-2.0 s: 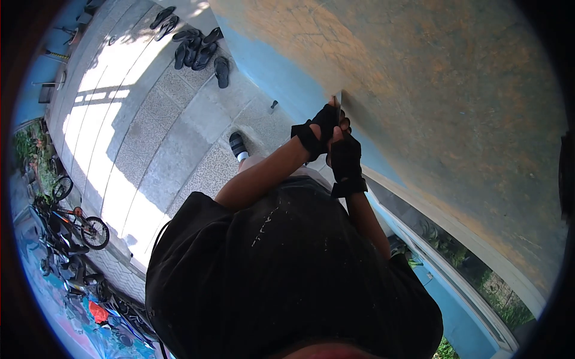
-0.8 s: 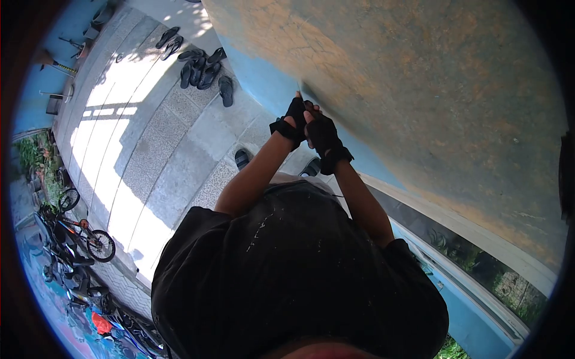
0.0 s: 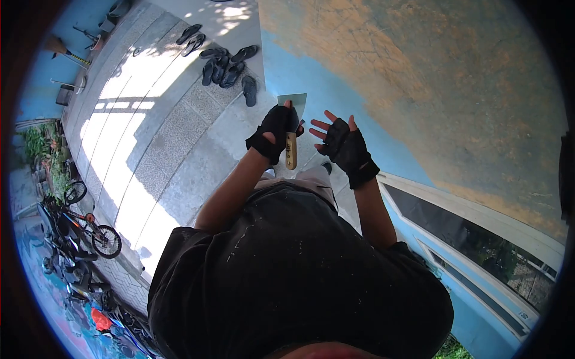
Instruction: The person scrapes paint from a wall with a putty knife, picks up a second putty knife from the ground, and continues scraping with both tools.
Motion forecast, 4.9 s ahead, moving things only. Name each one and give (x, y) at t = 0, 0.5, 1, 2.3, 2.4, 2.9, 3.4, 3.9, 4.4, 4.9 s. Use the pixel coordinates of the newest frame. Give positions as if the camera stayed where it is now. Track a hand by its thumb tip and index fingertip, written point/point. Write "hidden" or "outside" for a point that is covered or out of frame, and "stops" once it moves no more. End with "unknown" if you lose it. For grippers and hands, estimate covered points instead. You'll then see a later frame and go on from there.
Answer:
wide putty knife with wooden handle: (292, 131) (297, 136) (317, 162) (268, 154) (273, 147) (285, 124) (285, 121) stops
left hand: (285, 102)/(292, 113) (286, 117)/(290, 120) (271, 146)/(273, 144) (235, 165)/(233, 167) (237, 167)/(235, 169) (252, 152)/(251, 151) (249, 148)/(247, 147) (252, 148)/(248, 143) (251, 137)/(246, 131) (252, 139)/(246, 130)
right hand: (351, 115)/(324, 115) (303, 163)/(302, 164) (330, 174)/(326, 176) (277, 161)/(276, 163) (279, 152)/(279, 155) (287, 123)/(290, 124) (286, 119)/(291, 114) (282, 127)/(288, 118) (291, 123)/(301, 121) (284, 132)/(293, 125)

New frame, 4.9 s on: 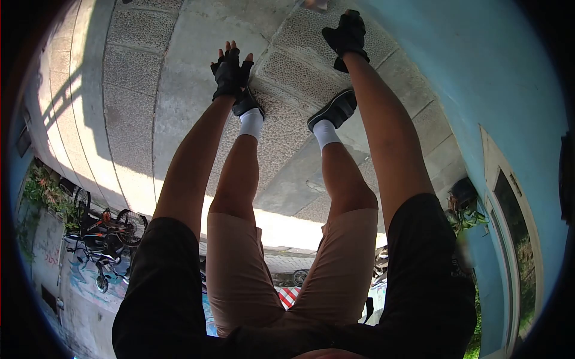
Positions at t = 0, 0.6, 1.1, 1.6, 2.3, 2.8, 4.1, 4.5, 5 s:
narrow putty knife with black handle: (351, 14) (475, 170) hidden hidden outside hidden hidden hidden hidden
left hand: (253, 57)/(234, 41) (278, 83)/(300, 82) (350, 334)/(343, 319) outside outside unknown
right hand: (327, 27)/(346, 10) (446, 146)/(432, 127) outside outside (497, 325)/(501, 314) unknown

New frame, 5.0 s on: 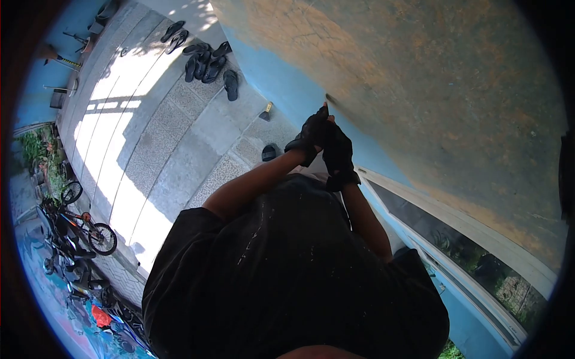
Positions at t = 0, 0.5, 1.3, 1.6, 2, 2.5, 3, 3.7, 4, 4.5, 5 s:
narrow putty knife with black handle: (326, 104) (335, 110) (331, 107) (332, 107) (332, 106) (331, 113) (325, 119) (345, 127) (341, 125) (343, 120) (342, 117)
left hand: (333, 118)/(332, 121) (344, 126)/(336, 115) (337, 127)/(332, 123) (337, 126)/(331, 123) (333, 118)/(330, 120) (325, 123)/(326, 118) (317, 108)/(334, 118) (346, 117)/(350, 131) (350, 130)/(349, 129) (350, 127)/(347, 123) (350, 133)/(345, 125)
right hand: (326, 133)/(327, 121) (335, 140)/(334, 126) (325, 138)/(323, 124) (326, 133)/(326, 122) (326, 134)/(327, 122) (327, 134)/(333, 116) (324, 141)/(319, 128) (347, 145)/(339, 158) (346, 152)/(342, 157) (350, 147)/(344, 142) (344, 146)/(338, 140)

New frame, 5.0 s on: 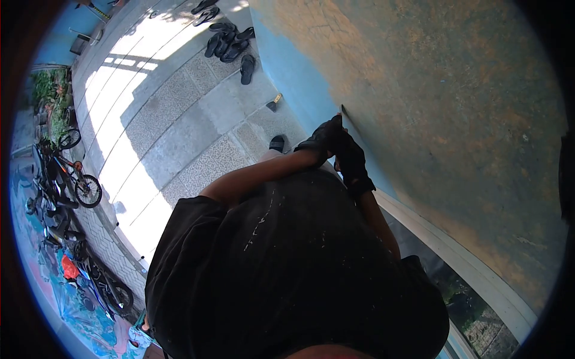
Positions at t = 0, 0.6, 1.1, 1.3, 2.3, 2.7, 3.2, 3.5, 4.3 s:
narrow putty knife with black handle: (342, 115) (328, 98) (336, 106) (330, 102) (329, 102) (320, 91) (334, 129) (339, 148) (446, 331)
left hand: (346, 132)/(344, 124) (333, 123)/(330, 115) (336, 128)/(333, 120) (332, 122)/(329, 115) (332, 122)/(330, 117) (322, 103)/(317, 102) (325, 134)/(322, 133) (325, 149)/(318, 155) (444, 339)/(442, 321)
right hand: (338, 142)/(334, 137) (324, 127)/(326, 116) (327, 133)/(330, 122) (324, 129)/(325, 117) (323, 128)/(325, 119) (314, 108)/(315, 105) (321, 146)/(335, 131) (325, 166)/(340, 150) (416, 346)/(420, 332)

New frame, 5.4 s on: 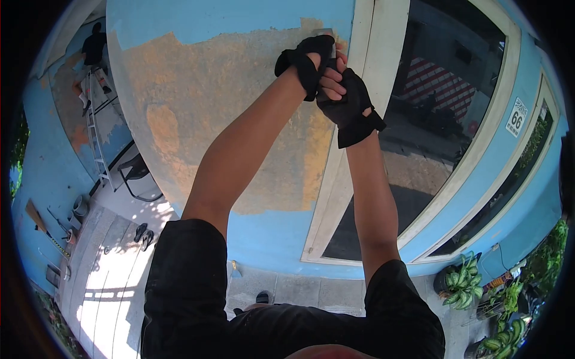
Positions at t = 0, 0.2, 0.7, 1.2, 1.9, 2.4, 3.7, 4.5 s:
narrow putty knife with black handle: (332, 52) (331, 51) (330, 60) (324, 53) (324, 50) (326, 56) (325, 43) (325, 43)
left hand: (335, 37)/(342, 55) (330, 34)/(338, 50) (328, 42)/(335, 56) (325, 38)/(331, 52) (325, 34)/(331, 47) (329, 40)/(333, 54) (322, 33)/(330, 47) unknown
right hand: (342, 60)/(344, 56) (340, 59)/(340, 53) (335, 69)/(337, 64) (329, 59)/(332, 53) (327, 55)/(329, 45) (329, 62)/(329, 54) (328, 51)/(330, 44) (330, 50)/(330, 48)

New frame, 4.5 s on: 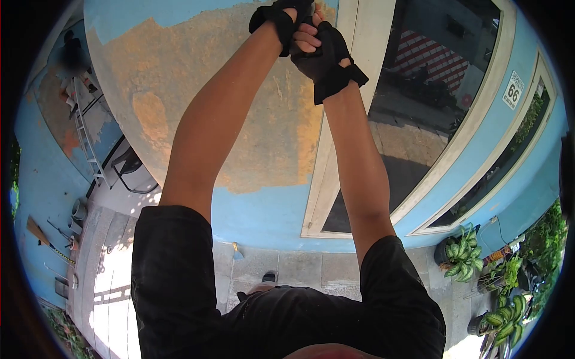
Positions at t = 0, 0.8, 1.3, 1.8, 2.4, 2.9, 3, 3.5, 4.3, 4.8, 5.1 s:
narrow putty knife with black handle: (312, 11) (312, 16) (319, 27) (270, 148) (190, 267) (183, 266) (181, 270) (180, 299) (160, 303) (167, 316) (162, 320)
right hand: (317, 18)/(317, 15) (316, 20)/(315, 21) (322, 28)/(322, 28) (291, 164)/(281, 173) unknown

